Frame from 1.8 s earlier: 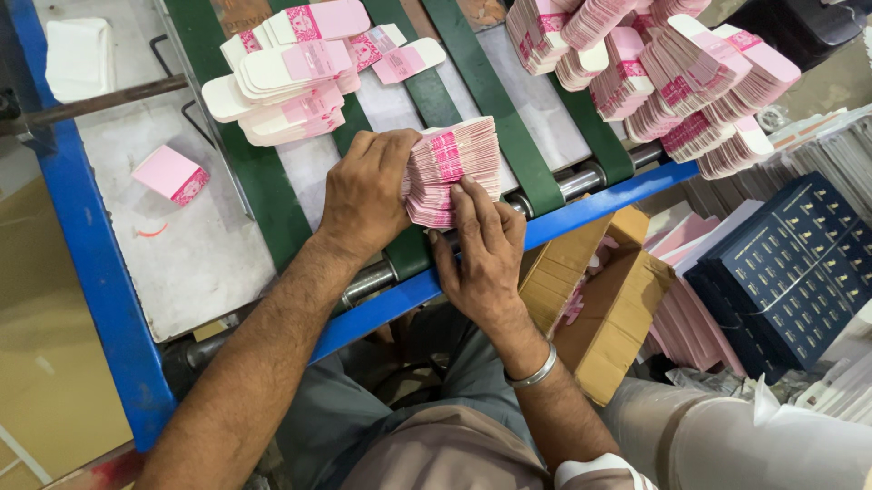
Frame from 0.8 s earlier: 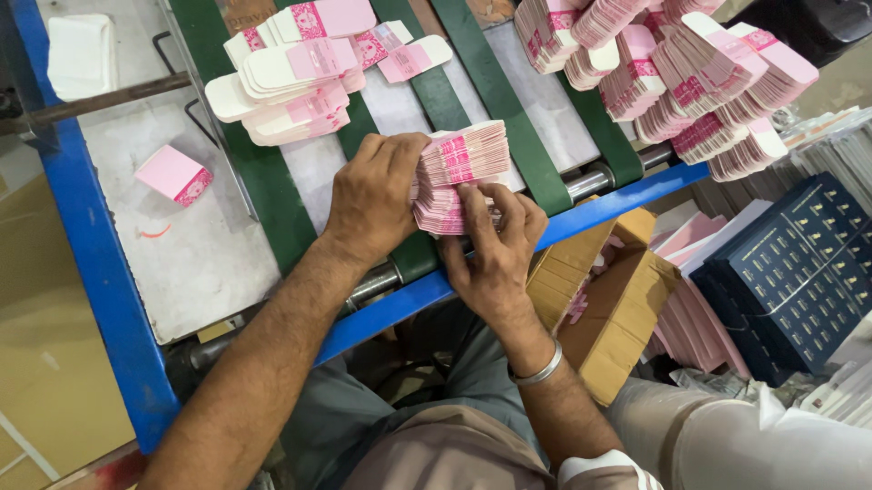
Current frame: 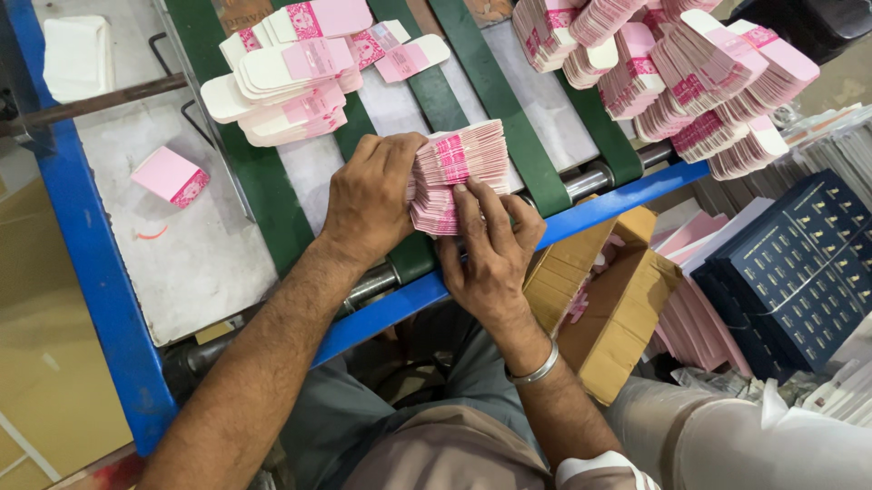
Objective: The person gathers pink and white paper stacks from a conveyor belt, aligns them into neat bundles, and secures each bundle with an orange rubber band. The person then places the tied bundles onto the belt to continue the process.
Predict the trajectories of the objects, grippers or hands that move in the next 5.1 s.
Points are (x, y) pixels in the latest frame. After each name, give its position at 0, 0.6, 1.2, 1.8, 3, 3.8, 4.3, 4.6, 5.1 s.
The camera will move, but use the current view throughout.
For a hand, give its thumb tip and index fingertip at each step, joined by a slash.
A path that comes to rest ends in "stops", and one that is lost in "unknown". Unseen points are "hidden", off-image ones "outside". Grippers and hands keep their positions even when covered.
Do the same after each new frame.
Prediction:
right hand: (447, 229)/(459, 187) (438, 237)/(462, 185) (447, 232)/(482, 170) (450, 231)/(470, 169) (453, 229)/(471, 179) (452, 228)/(472, 178) (453, 229)/(471, 178) (456, 227)/(476, 160) (454, 224)/(467, 165)

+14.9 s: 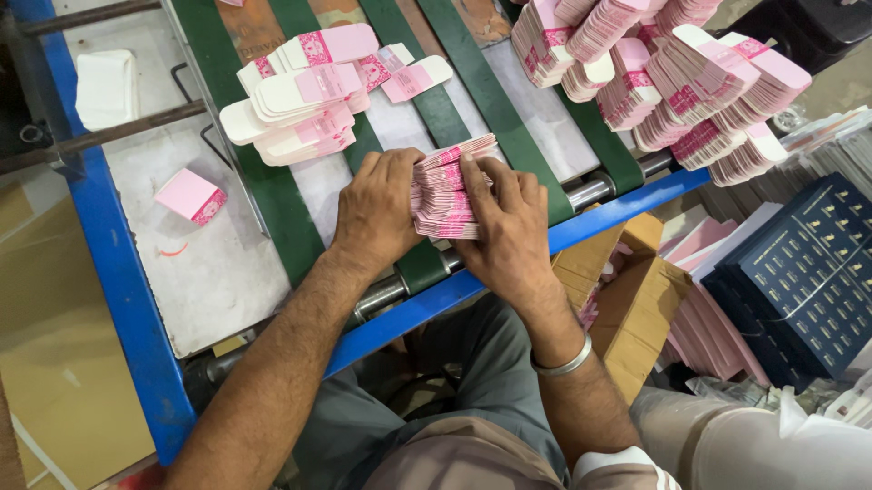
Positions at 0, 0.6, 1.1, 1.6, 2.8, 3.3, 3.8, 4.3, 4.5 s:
thick stack of pink and white flat cartons: (451, 186) (450, 186) (449, 194) (437, 197) (420, 174) (308, 252) (326, 241) (332, 243) (332, 246)
thin bunch of pink and white flat cartons: hidden hidden (454, 143) (457, 132) (427, 92) stops
left hand: (436, 208)/(419, 157) (442, 220)/(419, 156) (441, 193)/(425, 147) (436, 145)/(420, 147) (426, 226)/(400, 133) (325, 300)/(279, 227) (335, 300)/(275, 233) (345, 303)/(243, 221) (341, 293)/(256, 222)
right hand: (455, 232)/(465, 157) (456, 229)/(461, 156) (461, 230)/(452, 162) (459, 231)/(438, 161) (436, 210)/(430, 155) (333, 288)/(288, 201) (343, 283)/(325, 169) (351, 287)/(369, 182) (349, 284)/(355, 190)

